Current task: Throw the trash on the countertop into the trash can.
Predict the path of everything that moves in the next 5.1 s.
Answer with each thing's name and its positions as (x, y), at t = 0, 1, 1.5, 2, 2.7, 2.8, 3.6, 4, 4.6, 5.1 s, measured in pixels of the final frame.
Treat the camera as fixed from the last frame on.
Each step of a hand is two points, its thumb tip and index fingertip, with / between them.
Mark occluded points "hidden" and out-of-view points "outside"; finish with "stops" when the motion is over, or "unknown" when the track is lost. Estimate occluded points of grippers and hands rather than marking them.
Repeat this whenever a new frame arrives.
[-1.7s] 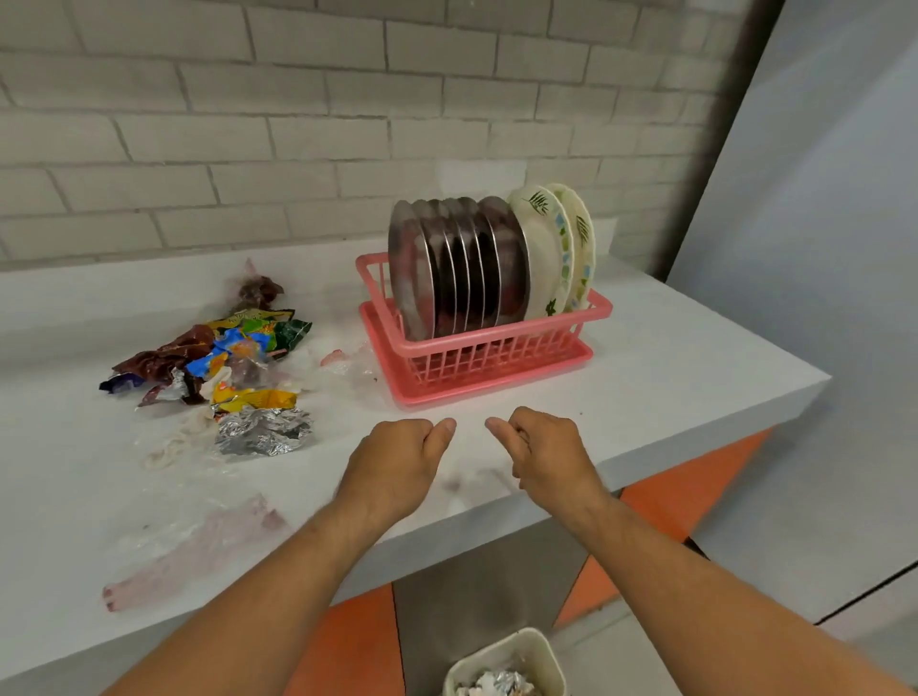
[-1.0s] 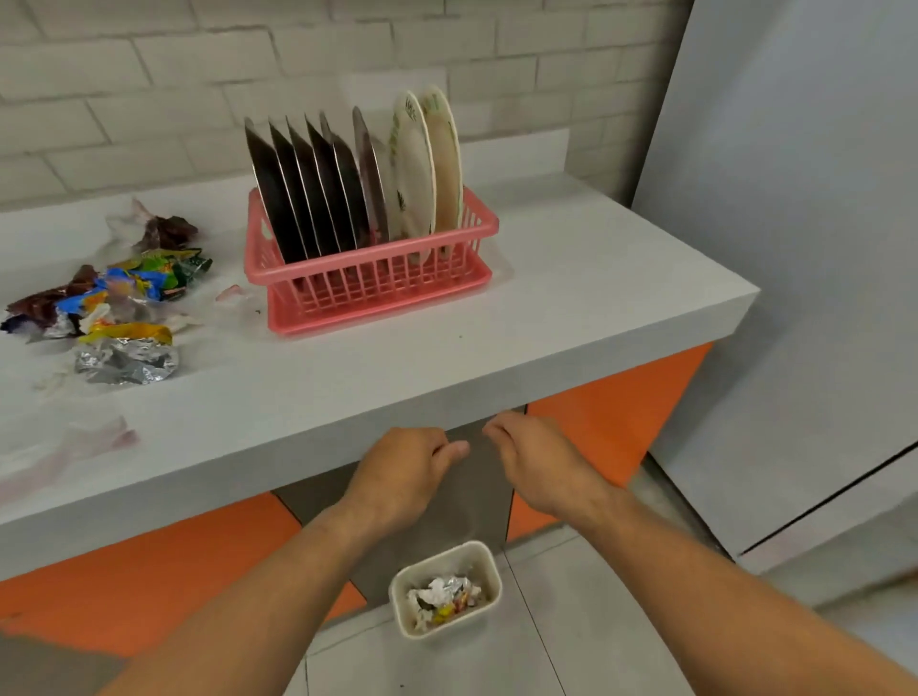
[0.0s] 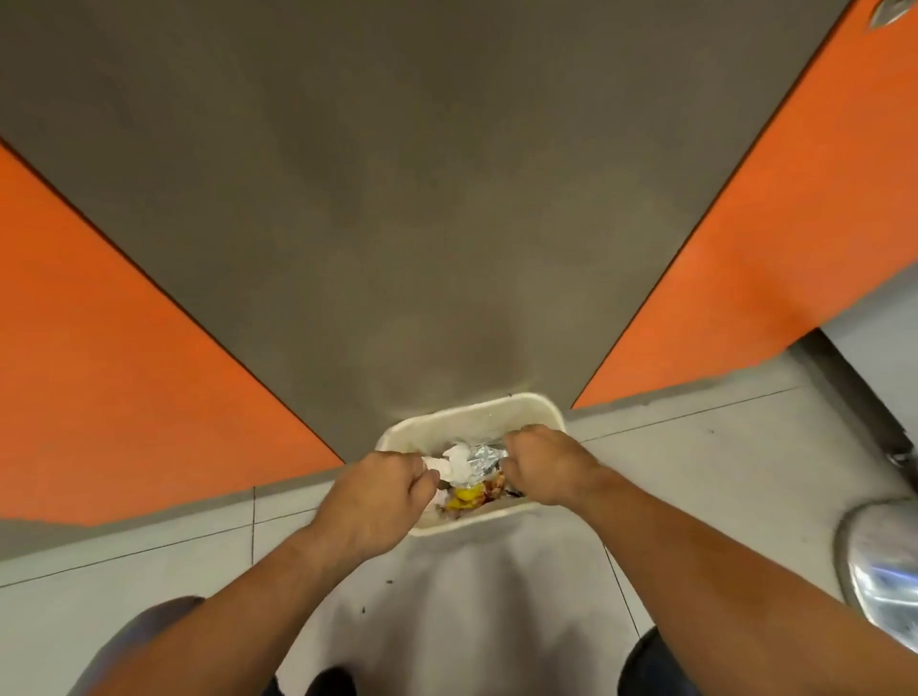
left hand: (434, 465)/(406, 500) (512, 456)/(497, 394) unknown
right hand: (506, 456)/(514, 463) (552, 427)/(547, 397) unknown

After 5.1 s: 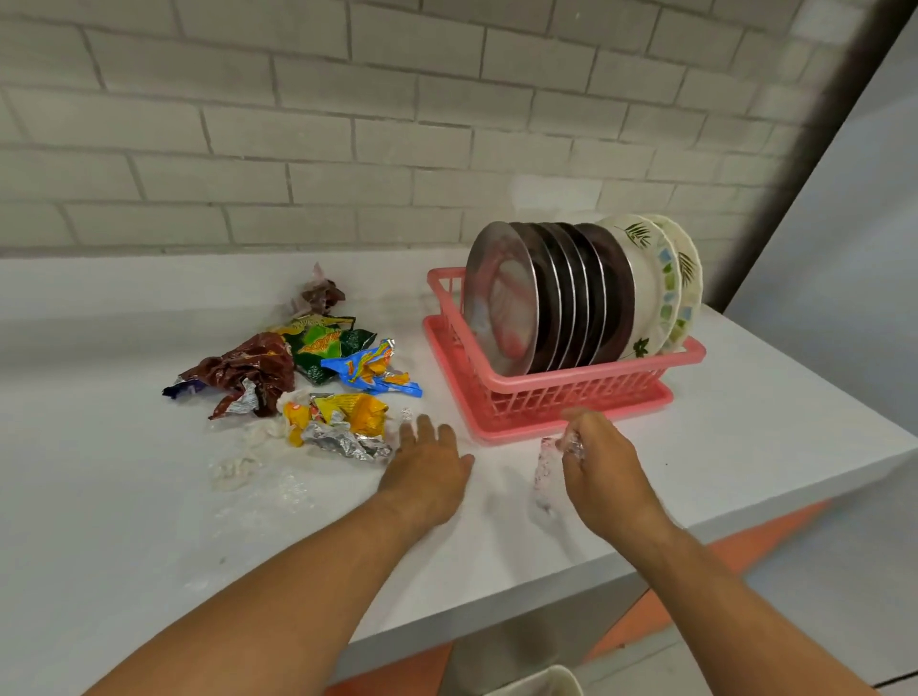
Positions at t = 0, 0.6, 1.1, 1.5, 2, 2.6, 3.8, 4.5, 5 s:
pink-stained clear plastic bag: (310, 586) (310, 586) (310, 586) (337, 558) (274, 536) hidden hidden (671, 565) (695, 569)
clear plastic wrapper with pink edge: (548, 474) (557, 465) (498, 473) (490, 492) (479, 519) hidden hidden hidden hidden
left hand: (465, 458)/(445, 425) (487, 498)/(459, 476) (333, 509)/(351, 474) (356, 561)/(287, 537) (229, 561)/(251, 524) (349, 499)/(326, 539) (720, 505)/(715, 577) (705, 582)/(692, 552) (730, 559)/(711, 573)
right hand: (577, 450)/(566, 451) (574, 486)/(559, 442) (509, 487)/(494, 476) (473, 497)/(510, 546) (456, 535)/(445, 549) (502, 501)/(496, 540) (803, 522)/(838, 584) (767, 550)/(790, 603) (754, 552)/(781, 601)

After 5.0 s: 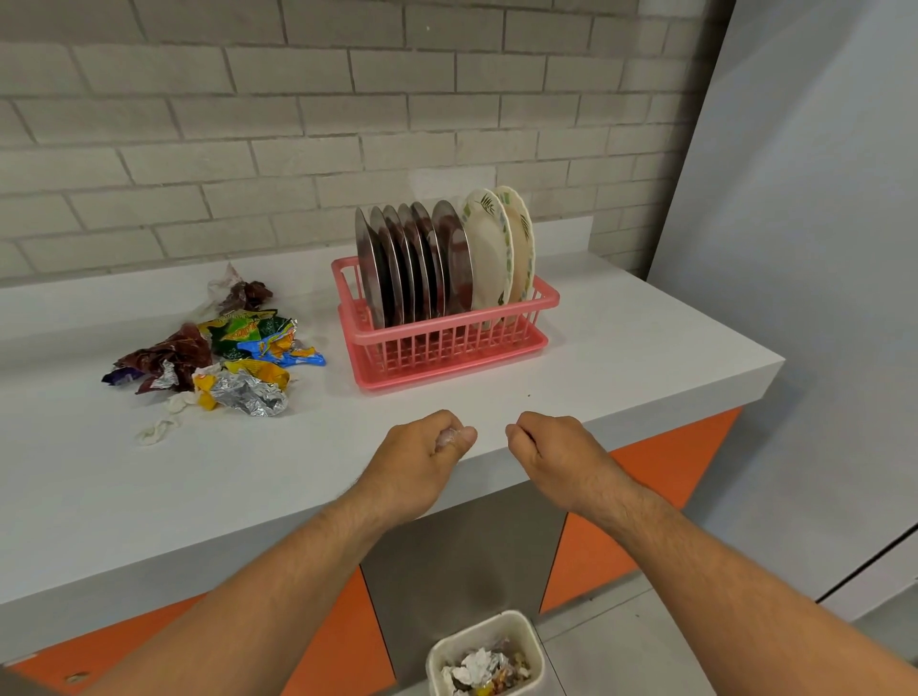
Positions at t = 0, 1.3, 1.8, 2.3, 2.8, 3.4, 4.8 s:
pink-stained clear plastic bag: (448, 438) (469, 482) (472, 501) (476, 624) (440, 685) (516, 667) hidden
left hand: (473, 427)/(467, 442) (479, 463)/(449, 474) (484, 481)/(460, 487) (486, 608)/(476, 607) (449, 678)/(434, 685) (517, 670)/(512, 649) (535, 557)/(524, 515)
right hand: (512, 427)/(524, 459) (499, 438)/(513, 466) (515, 473)/(524, 489) (512, 615)/(519, 618) (449, 693)/(446, 671) (555, 664)/(545, 658) (547, 546)/(541, 507)

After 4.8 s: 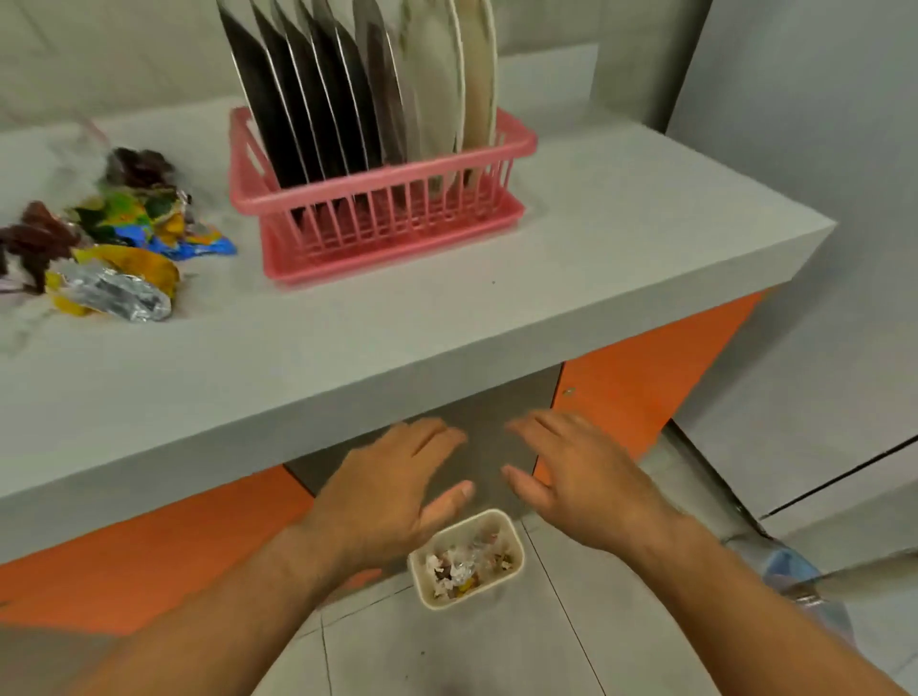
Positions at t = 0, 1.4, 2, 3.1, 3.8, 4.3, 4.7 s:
crumpled aluminum foil: (112, 291) (93, 291) (147, 322) (98, 300) (114, 282) (268, 305) (481, 305)
yellow snack wrapper: (132, 264) (117, 274) (194, 298) hidden hidden hidden hidden
twisted white tissue: (17, 333) (17, 333) (19, 297) outside (60, 277) (150, 269) hidden
left hand: (475, 484)/(471, 426) outside (33, 351)/(3, 350) outside (28, 243)/(63, 231) (160, 253)/(180, 248) (344, 253)/(304, 325)
right hand: (499, 463)/(498, 414) (78, 290)/(67, 230) (155, 360)/(123, 297) (91, 290)/(93, 291) (53, 276)/(128, 299) (251, 292)/(256, 317) (431, 280)/(480, 337)

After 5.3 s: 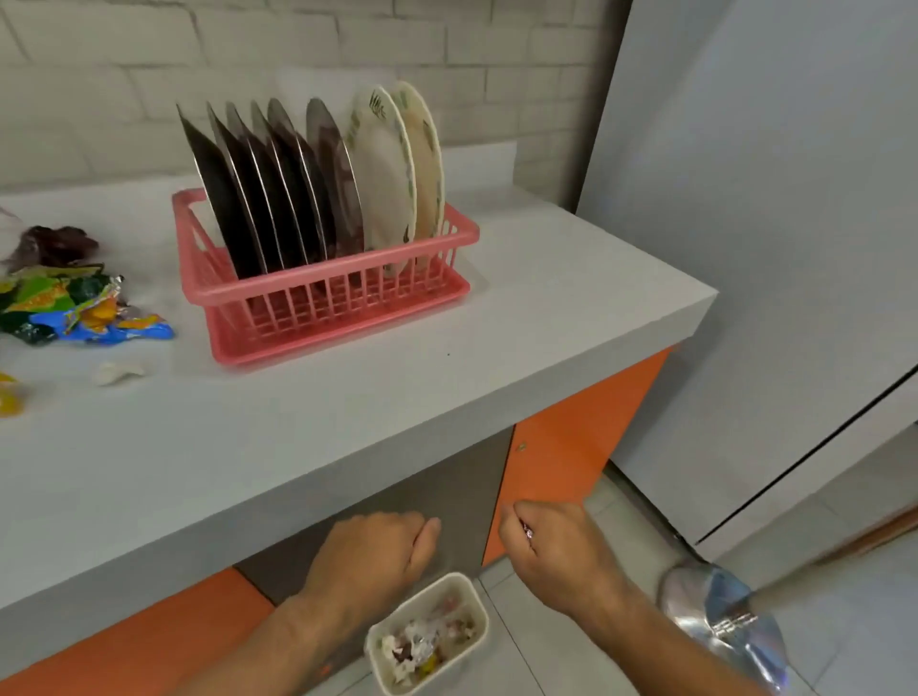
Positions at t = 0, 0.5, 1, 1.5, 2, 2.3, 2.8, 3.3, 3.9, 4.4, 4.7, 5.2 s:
crumpled aluminum foil: (528, 532) (420, 639) (421, 657) (415, 665) (409, 674) (405, 680) stops
blue snack wrapper: (112, 321) (112, 321) (112, 321) (112, 321) (112, 321) (112, 321) (112, 321) (112, 321) (174, 345) (168, 366) (87, 320) outside
left hand: (441, 515)/(405, 555) (374, 639)/(359, 661) (402, 648)/(400, 648) (448, 651)/(446, 626) (429, 638)/(426, 591) (405, 545)/(396, 491) (132, 462)/(143, 425) outside (153, 344)/(149, 328) (145, 360)/(137, 349) (57, 313)/(48, 313) outside
right hand: (508, 510)/(542, 551) (422, 645)/(420, 628) (411, 677)/(406, 615) (452, 639)/(448, 610) (456, 597)/(454, 559) (445, 512)/(432, 463) (224, 458)/(221, 423) (72, 389)/(95, 365) (139, 353)/(153, 370) (120, 327)/(126, 344) (130, 320)/(127, 329) (89, 358)/(144, 335)

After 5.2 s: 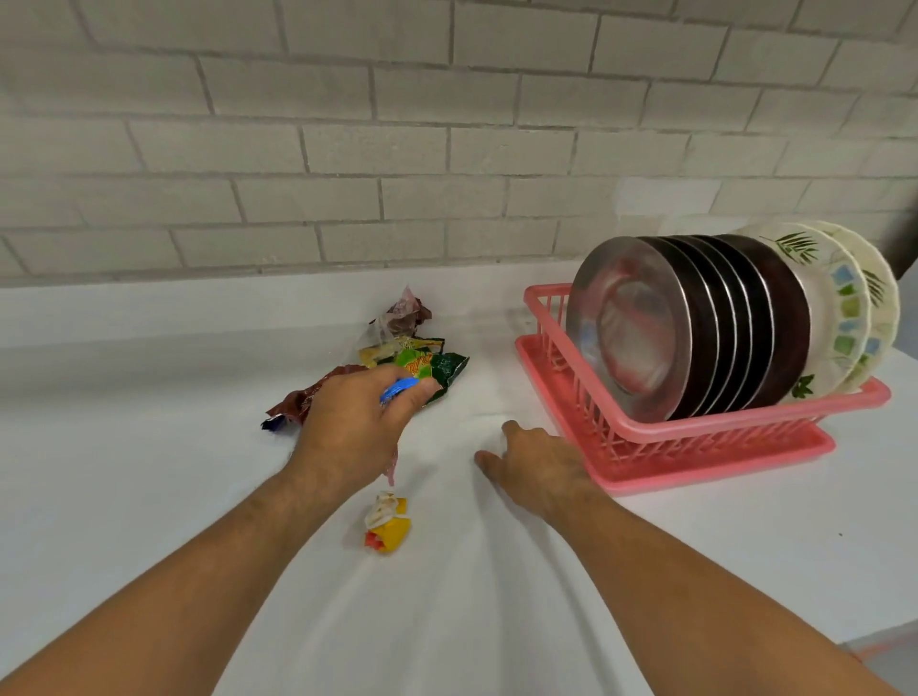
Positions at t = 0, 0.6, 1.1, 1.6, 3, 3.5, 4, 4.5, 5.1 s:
blue snack wrapper: (400, 387) (383, 428) (367, 475) (412, 495) outside outside outside outside outside
small yellow and white wrapper: (386, 524) (386, 524) (386, 524) (414, 510) outside outside outside outside hidden
left hand: (431, 376)/(414, 397) (383, 443)/(396, 421) (392, 473)/(386, 450) (428, 512)/(416, 492) outside outside outside outside outside
right hand: (483, 445)/(510, 424) (487, 408)/(511, 386) (525, 448)/(521, 455) (545, 507)/(562, 539) outside outside outside outside outside

